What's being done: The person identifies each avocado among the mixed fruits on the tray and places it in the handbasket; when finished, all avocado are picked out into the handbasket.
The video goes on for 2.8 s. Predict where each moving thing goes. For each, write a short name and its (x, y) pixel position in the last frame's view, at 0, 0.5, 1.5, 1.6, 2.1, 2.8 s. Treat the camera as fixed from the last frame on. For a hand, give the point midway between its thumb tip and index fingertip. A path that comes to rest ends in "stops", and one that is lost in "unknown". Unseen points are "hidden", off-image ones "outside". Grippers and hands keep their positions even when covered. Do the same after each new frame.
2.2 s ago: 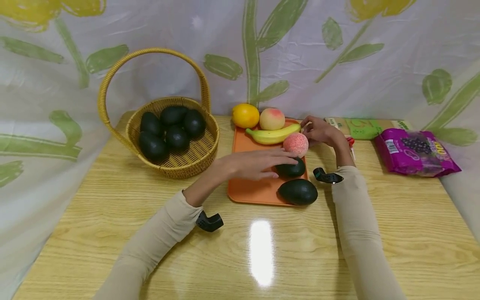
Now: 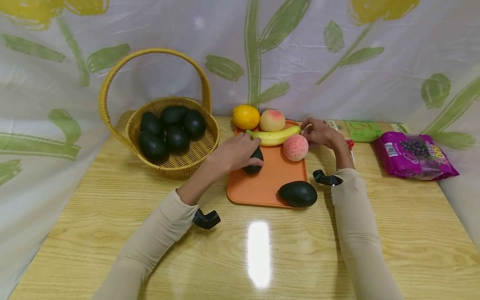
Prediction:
dark green avocado: (253, 159) (253, 160) (254, 160) (254, 160) (255, 160) (235, 139)
left hand: (256, 154) (257, 153) (257, 159) (257, 161) (257, 165) (240, 139)

